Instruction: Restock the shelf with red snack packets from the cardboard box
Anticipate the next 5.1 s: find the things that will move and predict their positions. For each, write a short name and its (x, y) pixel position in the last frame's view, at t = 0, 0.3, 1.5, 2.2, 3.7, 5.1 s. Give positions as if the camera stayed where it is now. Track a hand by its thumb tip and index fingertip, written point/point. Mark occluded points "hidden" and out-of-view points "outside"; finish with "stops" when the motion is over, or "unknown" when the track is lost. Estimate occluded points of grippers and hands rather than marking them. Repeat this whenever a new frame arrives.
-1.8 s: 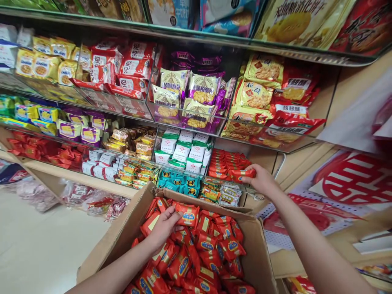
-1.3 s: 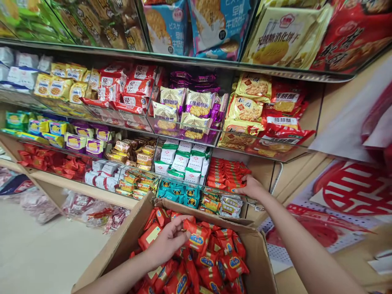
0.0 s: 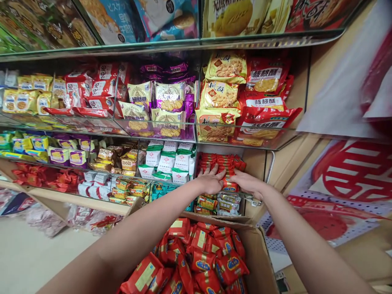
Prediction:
red snack packet: hidden hidden (210, 269) (175, 249) outside outside
red snack packet: hidden hidden hidden (208, 260) (198, 284) hidden
left hand: (227, 183)/(225, 171) (229, 183)/(225, 172) (203, 280)/(205, 273) (172, 247)/(175, 222) (194, 277)/(197, 273) (193, 283)/(193, 281)
right hand: (230, 179)/(225, 169) (229, 175)/(227, 166) (201, 285)/(204, 265) (206, 267)/(209, 258) (201, 283)/(203, 275) unknown

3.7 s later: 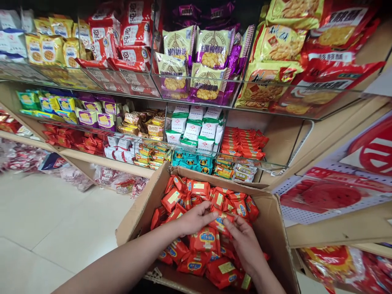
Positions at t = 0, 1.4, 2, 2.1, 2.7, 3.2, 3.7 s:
red snack packet: hidden hidden hidden hidden (250, 242) (249, 233) (223, 221)
left hand: (219, 216)/(219, 216) (217, 222)/(214, 221) (218, 224)/(215, 220) (218, 222)/(216, 218) (215, 228)/(214, 207) (208, 239)/(212, 212) (223, 211)/(218, 216)

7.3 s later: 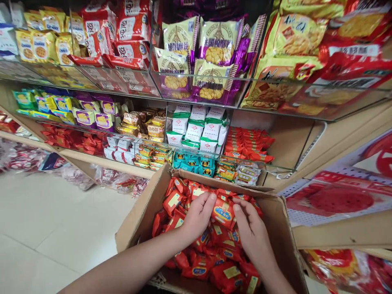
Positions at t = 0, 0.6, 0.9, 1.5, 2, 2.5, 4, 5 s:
red snack packet: (223, 213) (218, 219) (221, 223) (270, 142) hidden hidden hidden hidden
left hand: (218, 196)/(217, 208) (211, 197)/(204, 209) (214, 200)/(207, 213) (217, 210)/(219, 216) (214, 220)/(220, 224) (209, 205)/(212, 206) (218, 219)/(218, 208) (219, 227)/(219, 219)

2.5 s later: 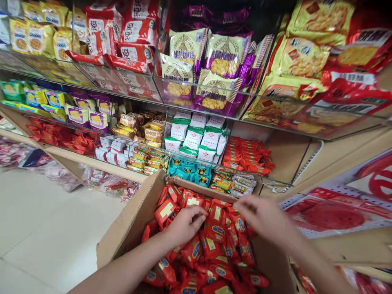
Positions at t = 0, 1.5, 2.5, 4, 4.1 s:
left hand: (205, 217)/(208, 218) (215, 234)/(214, 222) (215, 243)/(215, 233) (206, 210)/(205, 216) (205, 210)/(204, 217)
right hand: (236, 200)/(235, 204) (276, 155)/(272, 151) (264, 153)/(265, 156) (228, 212)/(221, 218) (230, 213)/(223, 221)

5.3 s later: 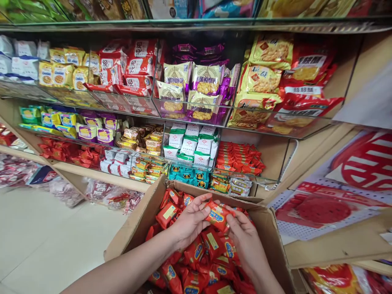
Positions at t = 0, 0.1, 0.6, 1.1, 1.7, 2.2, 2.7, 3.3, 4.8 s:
red snack packet: (217, 216) (217, 214) (241, 213) (265, 170) (253, 166) (263, 170) (263, 170) (263, 170) hidden
left hand: (212, 208)/(211, 196) (212, 208)/(211, 197) (219, 212)/(219, 205) (250, 169)/(253, 167) (243, 168)/(248, 167) (244, 169)/(249, 167) (226, 206)/(232, 198) (208, 205)/(206, 216) (210, 221)/(205, 230)
right hand: (226, 216)/(224, 206) (225, 218)/(224, 208) (247, 212)/(253, 201) (257, 161)/(256, 159) (248, 164)/(252, 164) (238, 196)/(241, 201) (224, 227)/(220, 218) (233, 212)/(228, 220) unknown

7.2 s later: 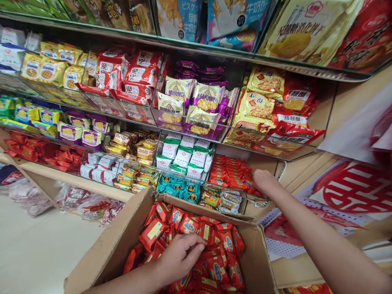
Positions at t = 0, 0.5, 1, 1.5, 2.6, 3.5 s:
left hand: (202, 247)/(207, 250) (202, 248)/(207, 253) (201, 248)/(204, 253) (201, 250)/(204, 255) (167, 234)/(171, 223) (173, 226)/(177, 220)
right hand: (251, 183)/(250, 182) (246, 183)/(243, 184) (221, 181)/(217, 178) (219, 180)/(218, 180) (198, 251)/(194, 226) (208, 225)/(203, 216)

